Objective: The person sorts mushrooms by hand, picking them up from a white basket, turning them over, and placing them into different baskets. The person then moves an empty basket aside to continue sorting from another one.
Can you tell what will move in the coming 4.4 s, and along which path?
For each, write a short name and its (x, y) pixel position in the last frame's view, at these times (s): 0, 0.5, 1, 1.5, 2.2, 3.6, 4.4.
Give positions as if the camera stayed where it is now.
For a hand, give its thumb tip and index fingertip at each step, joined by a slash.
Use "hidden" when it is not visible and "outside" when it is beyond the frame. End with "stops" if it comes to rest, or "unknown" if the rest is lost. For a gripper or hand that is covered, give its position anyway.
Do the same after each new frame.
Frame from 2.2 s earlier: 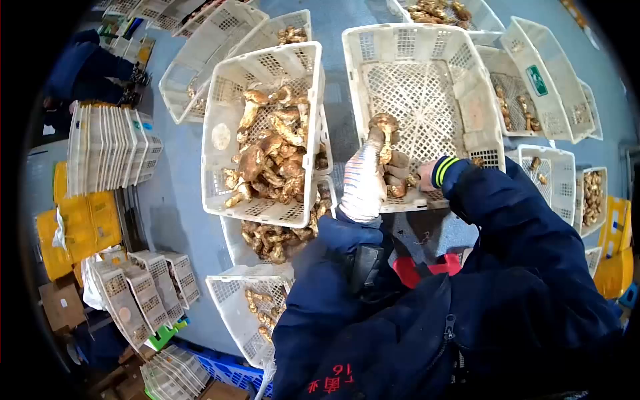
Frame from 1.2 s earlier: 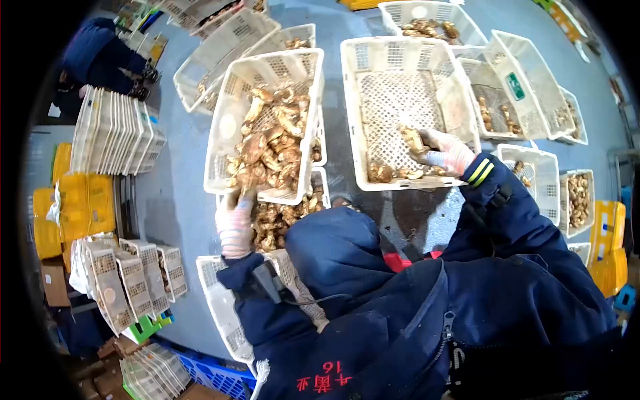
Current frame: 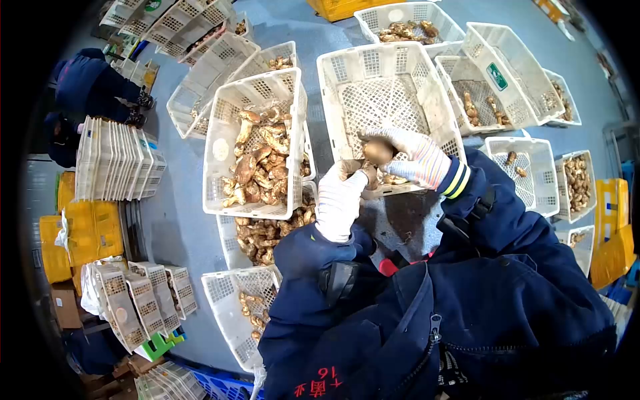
mottled mushroom with pale stem: (377, 155) (385, 166) (385, 166) (373, 156) (374, 157) (398, 138) (393, 146)
left hand: (369, 167)/(367, 169) (375, 173)/(400, 174) (377, 176)/(406, 172) (382, 175)/(373, 163) (363, 168)/(363, 166) (379, 166)/(396, 177) (386, 168)/(394, 176)
right hand: (385, 167)/(366, 134) (392, 160)/(363, 141) (394, 160)/(364, 147) (403, 148)/(383, 139) (392, 176)/(384, 167) (404, 144)/(393, 144) (399, 152)/(389, 149)

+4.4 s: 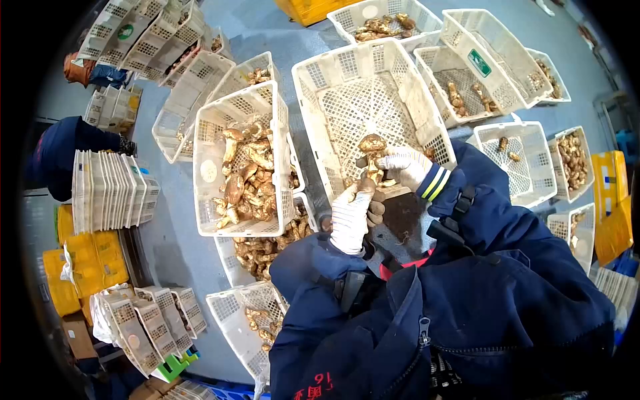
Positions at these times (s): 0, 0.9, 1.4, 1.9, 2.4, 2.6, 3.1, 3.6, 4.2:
mottled mushroom with pale stem: (373, 155) (371, 154) (388, 146) (350, 176) (340, 175) (338, 176) hidden hidden hidden
dark-capped long mushroom: hidden hidden hidden (414, 165) (407, 167) (405, 168) (344, 160) (351, 166) (332, 164)
left hand: (368, 180)/(377, 187) (367, 179)/(387, 192) (375, 178)/(384, 190) (351, 170)/(356, 168) (344, 179)/(346, 171) (344, 181)/(345, 171) (356, 177)/(359, 169) (352, 174)/(367, 175) (342, 177)/(350, 176)
right hand: (380, 161)/(370, 158) (395, 146)/(381, 139) (394, 153)/(389, 157) (411, 133)/(406, 129) (401, 166)/(404, 161) (396, 164)/(402, 160) (354, 147)/(343, 149) (425, 168)/(426, 164) (426, 175)/(422, 171)

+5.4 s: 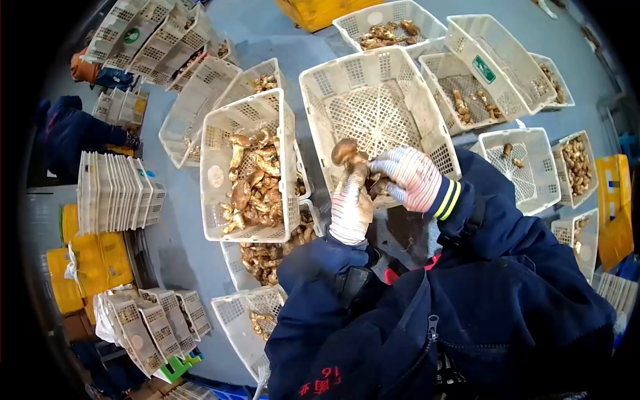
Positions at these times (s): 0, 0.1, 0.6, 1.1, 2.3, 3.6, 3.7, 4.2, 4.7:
dark-capped long mushroom: (348, 158) (341, 165) (370, 179) (372, 170) (224, 265) (340, 380) (338, 384) stops
left hand: (356, 168)/(365, 163) (347, 169)/(357, 162) (355, 181)/(382, 176) (376, 180)/(376, 172) (235, 279)/(231, 267) (354, 388)/(349, 382) (357, 389)/(352, 382) (357, 374)/(358, 372) (371, 390)/(368, 390)
right hand: (386, 185)/(375, 166) (381, 195)/(369, 175) (387, 157)/(357, 140) (377, 162)/(367, 145) (423, 172)/(424, 163) (429, 169)/(432, 163) (435, 162)/(435, 157) (433, 164)/(434, 161) (435, 155)/(436, 154)

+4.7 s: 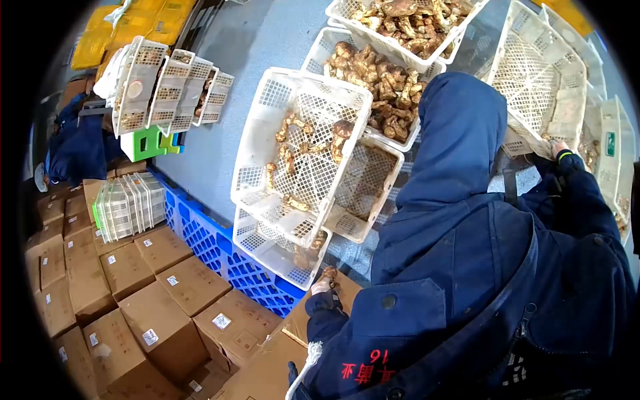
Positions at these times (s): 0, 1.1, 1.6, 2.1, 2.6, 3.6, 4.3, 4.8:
brown-capped mushroom with curved stem: (501, 99) (501, 99) (501, 99) (504, 93) (559, 69) (588, 96) (546, 47) (465, 50)
thick-stemmed small-capped mushroom: hidden hidden (559, 143) (565, 131) (571, 117) (607, 143) (601, 153) (591, 131)
left hand: (334, 284)/(330, 281) (355, 199)/(360, 201) (546, 53)/(540, 48) (507, 108)/(499, 102) (553, 49)/(554, 61) (585, 101)/(580, 91) (543, 43)/(549, 55) (456, 36)/(472, 44)
right hand: (550, 143)/(550, 143) (555, 136)/(556, 130) (559, 119)/(559, 118) (542, 136)/(540, 136) (573, 103)/(565, 78) (597, 146)/(612, 119) (611, 142)/(605, 109) (609, 129)/(596, 105)

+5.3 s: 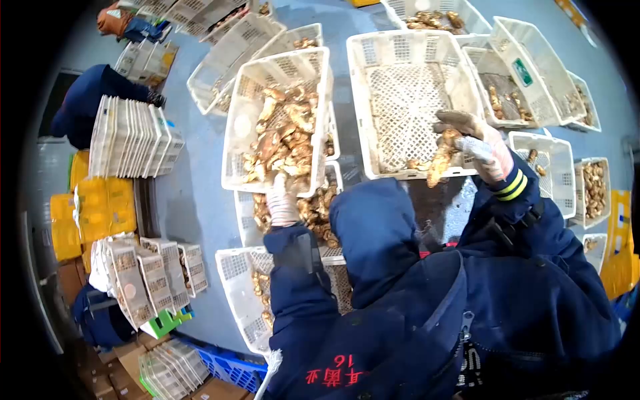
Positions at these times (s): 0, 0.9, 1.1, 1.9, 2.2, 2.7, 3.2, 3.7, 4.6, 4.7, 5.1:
white perforated plastic basket: (412, 105) (412, 105) (412, 105) (412, 105) (412, 105) (421, 104) (413, 107) (416, 109) (405, 49) (412, 56) (466, 88)
thick-stemmed small-capped mushroom: (442, 157) (442, 176) (440, 170) (453, 157) (476, 156) (537, 140) (532, 191) hidden hidden hidden hidden
slender tan mushroom: (417, 165) (417, 165) (417, 165) (417, 165) (417, 165) (417, 165) (417, 165) (427, 168) (415, 131) (423, 140) (407, 146)
left hand: (288, 176)/(283, 171) (432, 184)/(451, 177) (424, 177)/(439, 180) (445, 185)/(437, 179) (433, 183)/(432, 178) (382, 151)/(370, 143) (383, 154)/(368, 148) (379, 148)/(373, 146) (349, 159)/(333, 144) (355, 166)/(335, 145) (390, 173)/(375, 146)
right hand: (461, 141)/(444, 115) (453, 185)/(434, 177) (448, 180)/(432, 171) (458, 161)/(441, 144) (482, 154)/(463, 136) (543, 126)/(537, 129) (540, 188)/(534, 187) (549, 128)/(539, 120) (527, 86)/(519, 76) (544, 80)/(551, 62) (437, 165)/(407, 140)

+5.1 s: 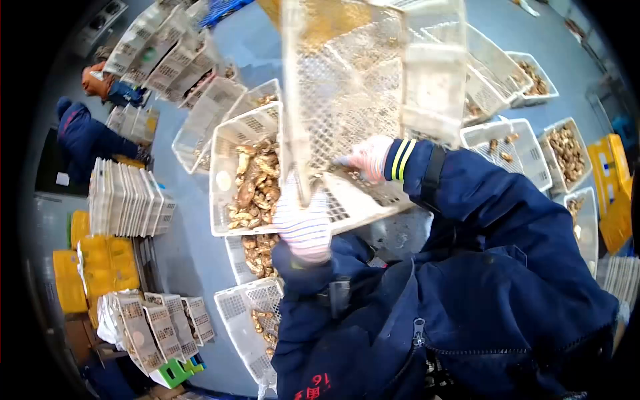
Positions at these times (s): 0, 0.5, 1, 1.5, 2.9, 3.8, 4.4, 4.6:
white perforated plastic basket: (370, 105) (359, 127) (357, 138) (369, 137) (369, 144) (370, 141) (360, 145) (366, 144)
slender tan mushroom: (350, 168) (376, 162) (374, 146) (364, 153) (508, 156) hidden hidden hidden
left hand: (316, 186)/(300, 169) (322, 183)/(314, 178) (334, 166)/(335, 160) (369, 179)/(360, 166) (345, 182)/(332, 175) (370, 196)/(360, 182) (330, 192)/(325, 194) (337, 195)/(330, 187)
right hand: (368, 174)/(342, 162) (374, 161)/(370, 153) (391, 130)/(375, 121) (406, 143)/(385, 134) (524, 151)/(510, 137) (526, 278)/(525, 278) (511, 153)/(506, 146) (493, 112)/(494, 99)

